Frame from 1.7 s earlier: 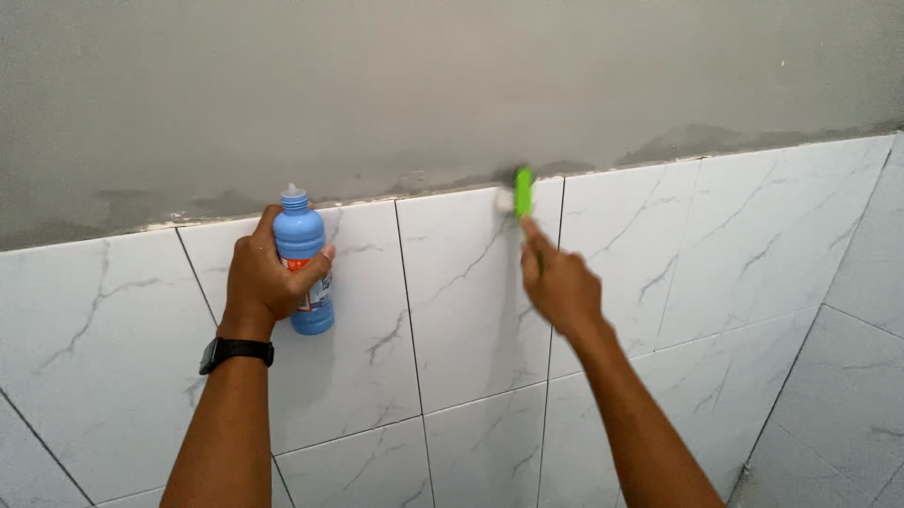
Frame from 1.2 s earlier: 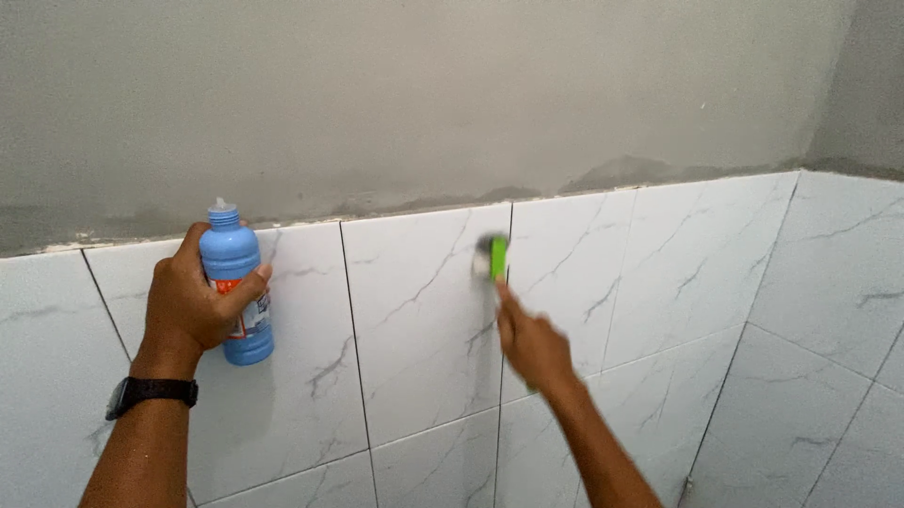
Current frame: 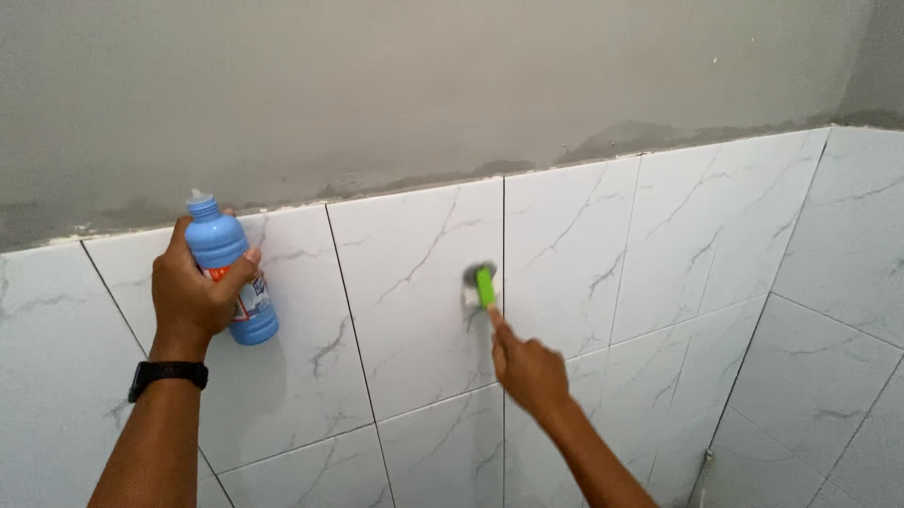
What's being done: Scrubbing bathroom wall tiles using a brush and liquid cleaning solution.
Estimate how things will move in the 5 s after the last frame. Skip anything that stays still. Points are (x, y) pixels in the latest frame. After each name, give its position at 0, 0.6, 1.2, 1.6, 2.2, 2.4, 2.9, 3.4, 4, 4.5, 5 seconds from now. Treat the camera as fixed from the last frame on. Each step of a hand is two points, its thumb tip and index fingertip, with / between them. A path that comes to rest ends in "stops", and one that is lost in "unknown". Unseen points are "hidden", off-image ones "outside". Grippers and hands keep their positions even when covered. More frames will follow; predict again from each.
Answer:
green scrub brush: (493, 313) (402, 296) (455, 237) (526, 244) (469, 248) (515, 228) (528, 228) (399, 271) (357, 375) (443, 277) (581, 238)
right hand: (496, 342)/(493, 305) (414, 330)/(401, 289) (449, 263)/(453, 224) (518, 260)/(524, 240) (465, 271)/(471, 234) (486, 254)/(496, 217) (518, 249)/(529, 216) (406, 300)/(396, 257) (382, 404)/(352, 363) (446, 306)/(451, 301) (570, 245)/(576, 227)

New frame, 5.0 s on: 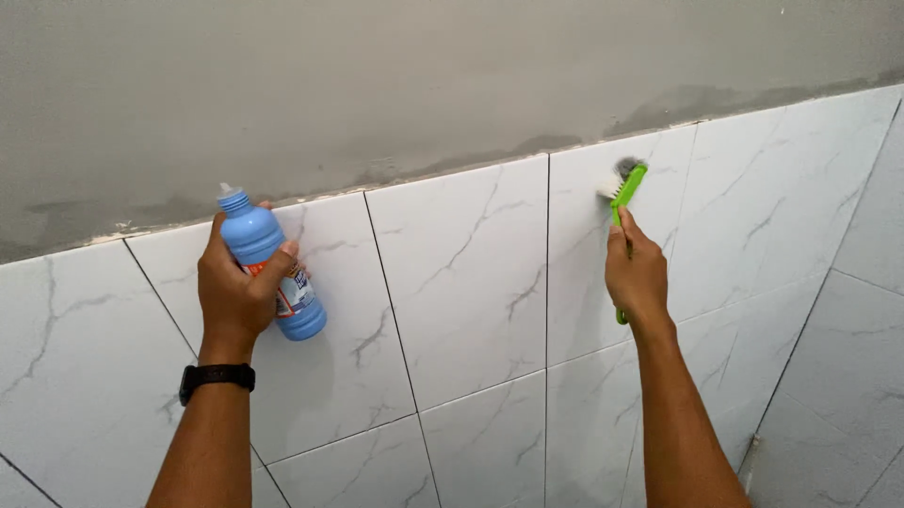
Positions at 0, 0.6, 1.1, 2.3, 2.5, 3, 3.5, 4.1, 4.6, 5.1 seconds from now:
green scrub brush: (620, 223) (591, 200) (435, 228) (393, 248) (391, 241) (396, 284) (399, 392) (370, 228) (418, 310) (434, 331)
right hand: (609, 230)/(615, 211) (575, 210)/(579, 180) (439, 251)/(432, 216) (394, 284)/(390, 241) (389, 274)/(389, 233) (394, 324)/(395, 279) (396, 416)/(401, 373) (372, 274)/(370, 227) (418, 341)/(416, 301) (434, 362)/(433, 319)

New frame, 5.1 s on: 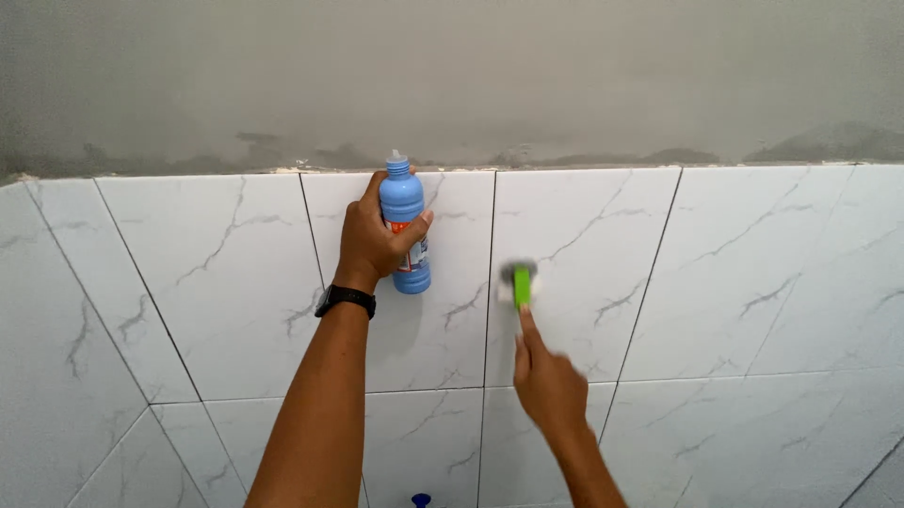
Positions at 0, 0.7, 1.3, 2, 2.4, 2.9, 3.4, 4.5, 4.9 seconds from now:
green scrub brush: (524, 315) (529, 339) (512, 268) (508, 262) (503, 303) (505, 367) (533, 223) (504, 333) (503, 295)
right hand: (519, 343)/(526, 304) (523, 369)/(533, 334) (510, 307)/(515, 263) (502, 291)/(511, 255) (496, 329)/(507, 295) (496, 393)/(510, 354) (526, 254)/(532, 217) (495, 384)/(507, 345) (490, 345)/(505, 303)

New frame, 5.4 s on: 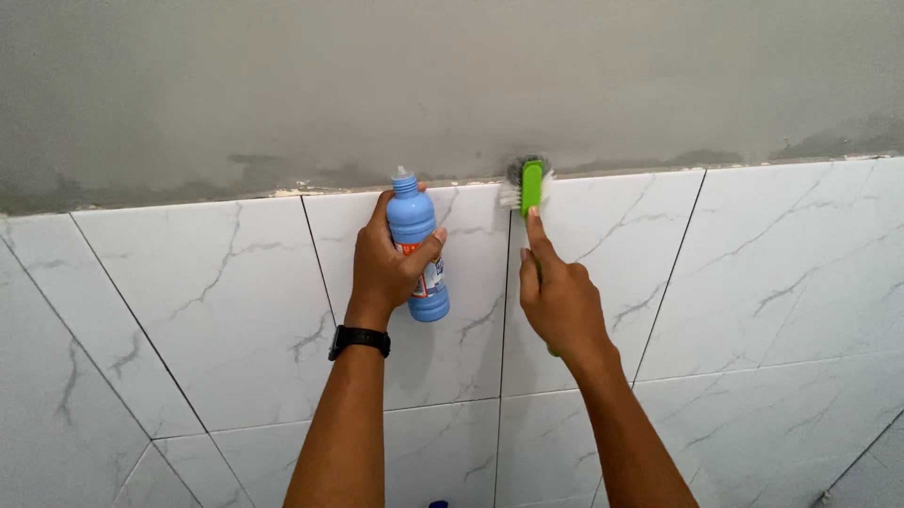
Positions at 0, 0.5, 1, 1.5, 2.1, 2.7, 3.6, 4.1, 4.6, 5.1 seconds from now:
blue cleaning solution bottle: (417, 247) (414, 253) (413, 258) (411, 256) (412, 255) (409, 261) (410, 262) (405, 261) (402, 253) (409, 252)
green scrub brush: (533, 226) (522, 311) (518, 377) (516, 339) (521, 275) (575, 226) (586, 379) (656, 212) (687, 221) (639, 365)
left hand: (442, 233)/(424, 193) (440, 242)/(419, 200) (439, 242)/(419, 200) (435, 242)/(418, 198) (436, 244)/(415, 199) (434, 249)/(413, 203) (438, 252)/(415, 201) (429, 246)/(408, 201) (422, 239)/(408, 193) (430, 239)/(413, 194)
right hand: (523, 259)/(532, 212) (519, 343)/(528, 300) (516, 417)/(525, 380) (509, 377)/(520, 334) (518, 308)/(525, 264) (567, 253)/(573, 211) (582, 408)/(590, 376) (648, 239)/(657, 202) (675, 249)/(687, 211) (639, 395)/(646, 359)

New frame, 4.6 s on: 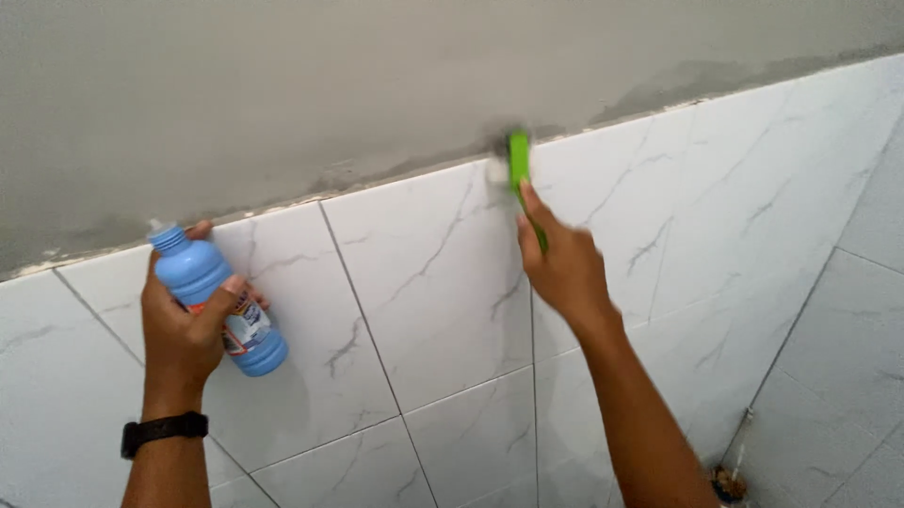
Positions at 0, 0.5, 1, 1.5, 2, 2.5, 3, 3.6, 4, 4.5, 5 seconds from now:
blue cleaning solution bottle: (216, 299) (225, 296) (231, 300) (225, 302) (220, 307) (223, 304) (229, 306) (242, 302) (267, 273) (404, 252) (354, 274)
green scrub brush: (525, 192) (533, 336) (338, 279) (512, 222) (546, 220) (437, 242) (337, 258) (450, 257) (549, 245) (438, 344) (515, 263)
left hand: (237, 278)/(210, 230) (247, 276)/(216, 229) (254, 281)/(222, 233) (251, 279)/(215, 233) (245, 286)/(212, 235) (249, 281)/(212, 233) (254, 288)/(211, 235) (271, 283)/(220, 267) (298, 283)/(252, 247) (417, 268)/(412, 262) (385, 263)/(340, 250)
right hand: (521, 223)/(525, 182) (538, 365)/(539, 328) (365, 306)/(359, 260) (516, 264)/(514, 234) (515, 237)/(529, 203) (442, 266)/(443, 231) (355, 293)/(350, 249) (452, 282)/(453, 270) (544, 257)/(553, 228) (455, 368)/(438, 332) (512, 277)/(511, 252)

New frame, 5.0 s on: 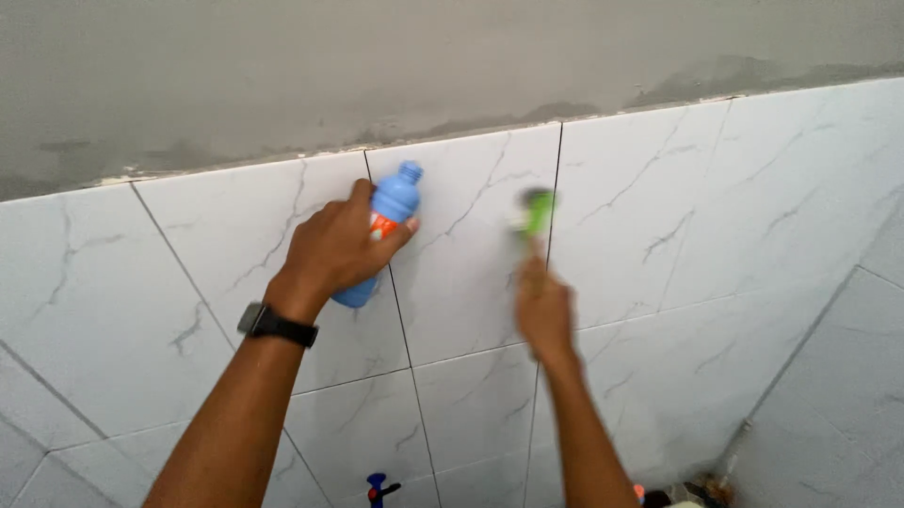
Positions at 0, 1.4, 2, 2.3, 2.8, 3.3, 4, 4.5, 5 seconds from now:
blue cleaning solution bottle: (381, 233) (309, 276) (319, 295) (325, 301) (319, 296) (316, 304) (311, 300) (320, 303) (321, 304)
green scrub brush: (534, 250) (588, 281) (431, 401) (417, 300) (437, 426) (427, 365) (436, 353) (446, 234) (434, 357)
left hand: (414, 227)/(371, 208) (332, 267)/(314, 261) (338, 286)/(315, 281) (345, 294)/(321, 286) (340, 289)/(317, 278) (337, 297)/(317, 287) (332, 294)/(310, 279) (343, 299)/(321, 284) (343, 300)/(320, 289)
right hand: (529, 263)/(532, 239) (595, 288)/(601, 269) (427, 432)/(435, 393) (415, 326)/(421, 287) (446, 460)/(445, 414) (428, 388)/(433, 361) (440, 383)/(428, 396) (454, 272)/(444, 302) (438, 383)/(436, 416)

